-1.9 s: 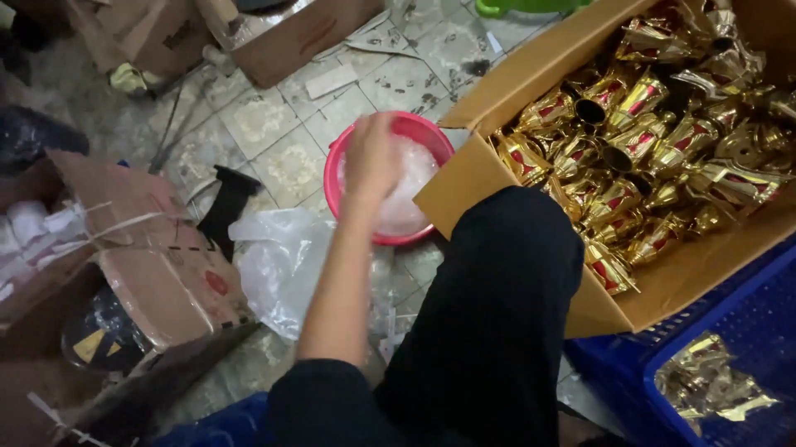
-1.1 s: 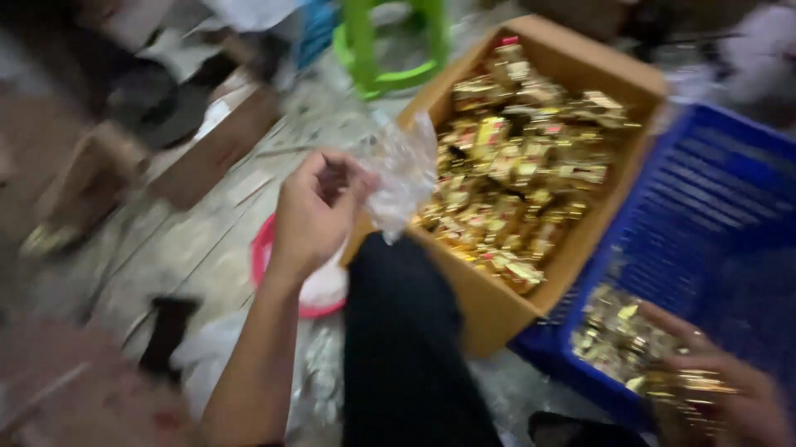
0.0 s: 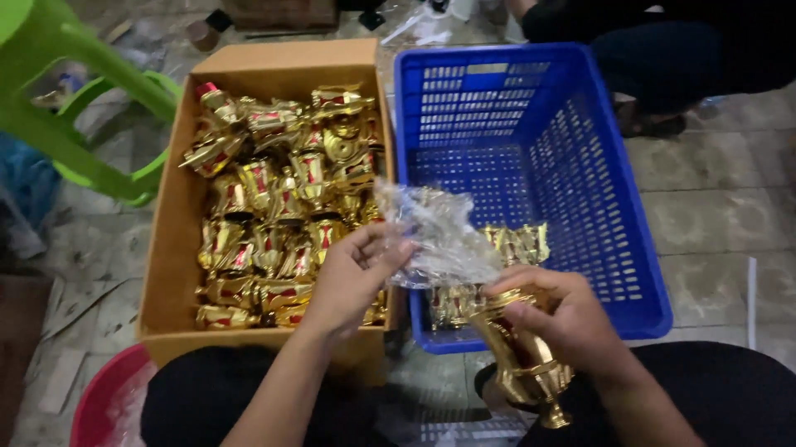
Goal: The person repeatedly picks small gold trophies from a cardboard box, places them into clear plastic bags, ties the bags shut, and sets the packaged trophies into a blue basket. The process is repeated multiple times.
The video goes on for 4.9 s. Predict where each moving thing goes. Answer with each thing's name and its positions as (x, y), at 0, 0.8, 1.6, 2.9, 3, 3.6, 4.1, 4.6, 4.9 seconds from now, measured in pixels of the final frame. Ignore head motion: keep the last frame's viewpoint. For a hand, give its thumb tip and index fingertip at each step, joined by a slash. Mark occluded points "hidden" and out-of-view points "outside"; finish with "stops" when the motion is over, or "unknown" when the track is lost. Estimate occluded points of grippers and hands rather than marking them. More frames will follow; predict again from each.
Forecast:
small gold and red trophy: (522, 351) (496, 351) (525, 335) (468, 297) (464, 294) (491, 263) (479, 297) (466, 308) (448, 280)
clear plastic bag: (438, 236) (436, 303) (445, 286) (452, 277) (468, 282) (540, 281) (517, 290) (491, 286) (475, 258)
left hand: (409, 255)/(408, 232) (446, 291)/(425, 280) (397, 279)/(421, 257) (446, 331)/(476, 276) (485, 356)/(508, 319) (490, 315)/(475, 298) (477, 303)/(465, 266) (468, 279)/(469, 256) (428, 257)/(434, 224)
right hand: (507, 317)/(491, 300) (467, 350)/(465, 326) (496, 336)/(498, 314) (458, 325)/(444, 285) (469, 311)/(453, 274) (510, 272)/(530, 230) (488, 302)/(493, 271) (486, 311)/(489, 265) (504, 302)/(524, 300)

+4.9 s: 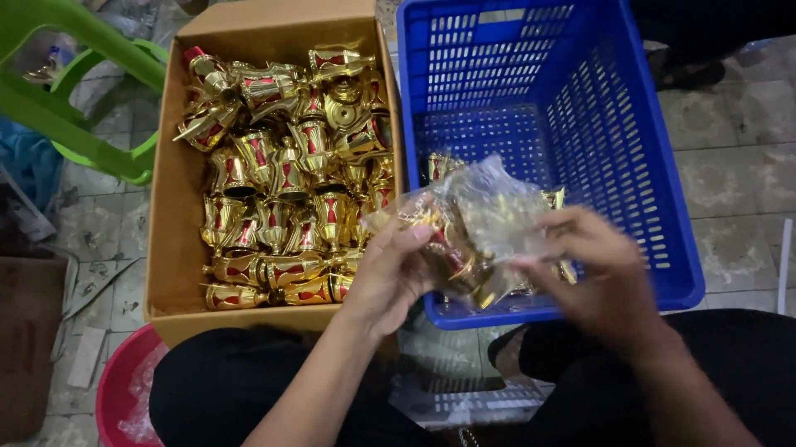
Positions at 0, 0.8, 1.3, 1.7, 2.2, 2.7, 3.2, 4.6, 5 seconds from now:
small gold and red trophy: (450, 251) (472, 270) (475, 273) (468, 287) (471, 286) (478, 290) (491, 344) (470, 306) (471, 303)
clear plastic bag: (479, 226) (472, 239) (474, 240) (461, 257) (455, 248) (498, 249) (520, 313) (469, 275) (469, 276)
left hand: (427, 228)/(432, 191) (451, 257)/(438, 230) (448, 254)/(436, 216) (445, 251)/(434, 217) (343, 193)/(354, 163) (472, 286)/(479, 270) (484, 343)/(484, 340) (429, 231)/(433, 254) (447, 247)/(459, 265)
right hand: (513, 271)/(535, 268) (488, 275)/(500, 283) (531, 213)/(523, 210) (469, 253)/(478, 242) (485, 243)/(492, 241) (582, 197)/(580, 197) (517, 257)/(505, 246) (508, 226)/(497, 245) (496, 227)/(481, 234)

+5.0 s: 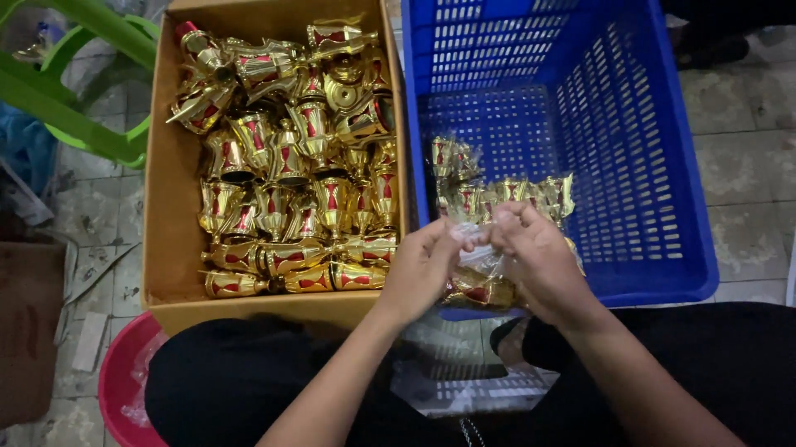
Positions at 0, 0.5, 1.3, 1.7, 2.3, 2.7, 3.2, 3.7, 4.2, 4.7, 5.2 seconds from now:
small gold and red trophy: (479, 288) (474, 260) (463, 273) (464, 279) (466, 277) (469, 280) (466, 275) (461, 249) (425, 272) (454, 256) (447, 242)
clear plastic bag: (478, 261) (471, 244) (467, 255) (463, 264) (470, 252) (466, 263) (463, 258) (455, 237) (422, 260) (452, 266) (449, 252)
left hand: (455, 230)/(467, 249) (434, 209)/(457, 235) (467, 252)/(456, 213) (470, 249)/(454, 250) (457, 242)/(443, 254) (471, 248)/(457, 250) (460, 236)/(455, 236) (418, 212)/(409, 227) (397, 215)/(394, 221) (426, 235)/(423, 236) (398, 210)/(415, 217)
right hand: (506, 209)/(490, 217) (502, 221)/(497, 214) (481, 250)/(471, 233) (471, 263)/(469, 248) (466, 257)/(478, 223) (473, 245)/(460, 238) (461, 267)/(465, 227) (478, 223)/(485, 230) (449, 260)/(449, 260) (437, 289)/(457, 229) (439, 273)/(454, 214)

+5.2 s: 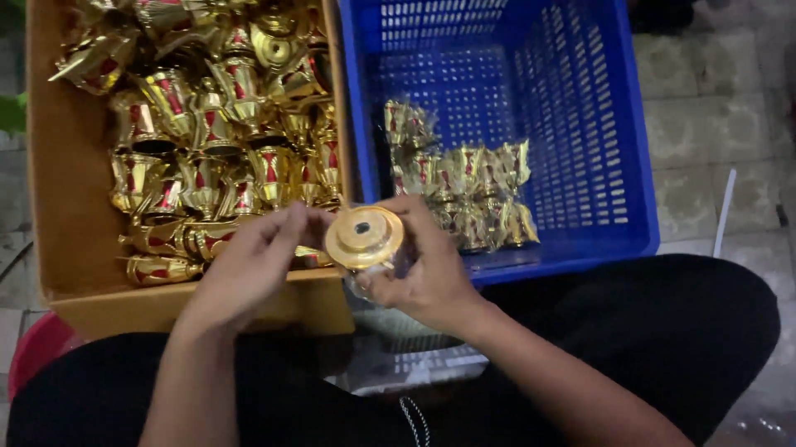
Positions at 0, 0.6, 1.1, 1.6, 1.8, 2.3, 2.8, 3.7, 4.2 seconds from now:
small gold and red trophy: (366, 243) (360, 264) (351, 264) (473, 72) (454, 89) (410, 107) (415, 111) (402, 103) (411, 111)
clear plastic bag: (368, 255) (363, 264) (352, 241) (472, 67) (453, 86) (410, 105) (415, 109) (402, 101) (411, 109)
left hand: (311, 206)/(334, 210) (385, 304)/(363, 232) (393, 281)/(328, 201) (390, 245)/(364, 195) (407, 262)/(378, 211) (395, 258)/(389, 236) (397, 255)/(390, 233) (403, 262)/(393, 232) (408, 265)/(397, 235)
right hand: (357, 280)/(374, 210) (365, 314)/(372, 238) (381, 320)/(367, 233) (455, 80)/(479, 38) (445, 82)/(468, 62) (394, 103)/(411, 85) (404, 111)/(427, 85) (368, 101)/(369, 72) (392, 100)/(391, 92)

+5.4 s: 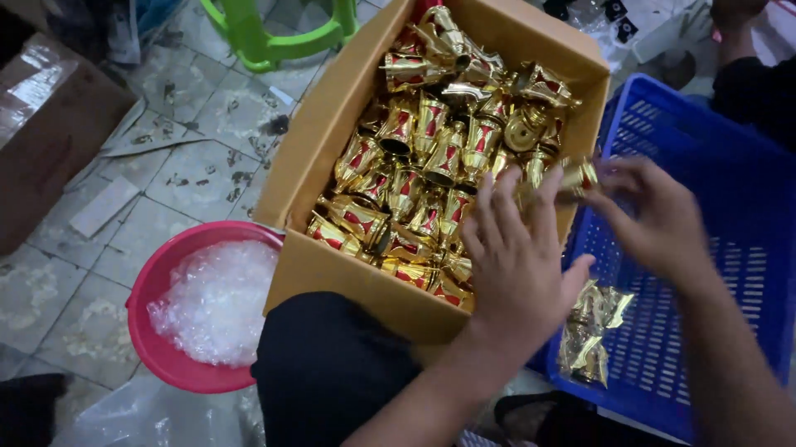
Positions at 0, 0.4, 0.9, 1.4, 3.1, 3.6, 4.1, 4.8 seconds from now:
small gold and red trophy: (566, 181) (624, 295) (566, 209) (560, 196) hidden (677, 370) outside (717, 437)
clear plastic bag: hidden hidden hidden hidden hidden (210, 288) (316, 301) (597, 321)
left hand: (584, 255)/(547, 185) (617, 334)/(624, 260) (559, 243)/(549, 172) (549, 228)/(540, 162) (225, 312)/(211, 294) (208, 285)/(203, 276) (292, 283)/(289, 269) (593, 300)/(581, 308)
right hand: (589, 204)/(606, 165) (623, 344)/(607, 325) (611, 138)/(572, 143) (499, 161)/(490, 130) unknown

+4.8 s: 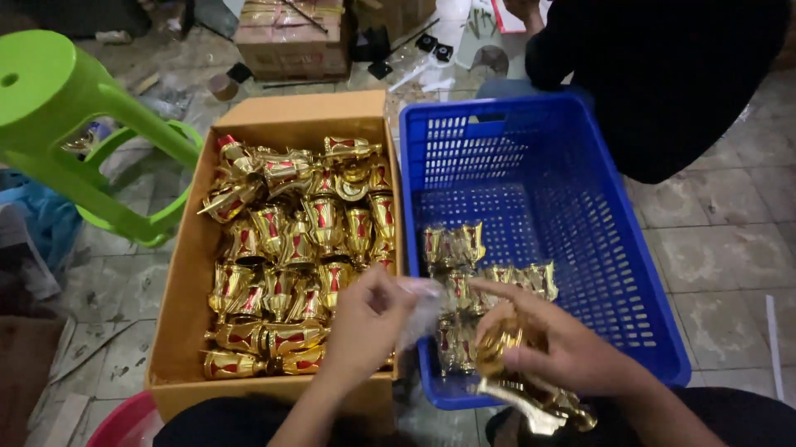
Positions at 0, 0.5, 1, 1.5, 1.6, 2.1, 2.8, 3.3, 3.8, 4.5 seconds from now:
small gold and red trophy: (529, 370) (519, 358) (499, 341) (495, 350) (498, 351) (512, 355) (528, 359) (522, 340) (574, 280) (469, 301)
clear plastic bag: (419, 310) (451, 328) (454, 314) (449, 310) (449, 304) (446, 290) (442, 273) (444, 299) (474, 308) (450, 283)
left hand: (412, 294)/(397, 307) (452, 339)/(420, 348) (428, 319)/(430, 317) (428, 306)/(423, 268) (435, 307)/(425, 276) (422, 277)/(407, 261) (426, 302)/(440, 274) (400, 302)/(419, 279) (441, 324)/(440, 286) (448, 351)/(453, 276)
right hand: (494, 345)/(471, 293) (491, 341)/(482, 322) (485, 357)/(486, 324) (480, 367)/(479, 337) (481, 365)/(481, 334) (508, 328)/(500, 312) (503, 354)/(489, 299) (506, 356)/(504, 329) (574, 295)/(590, 250) (468, 337)/(461, 292)

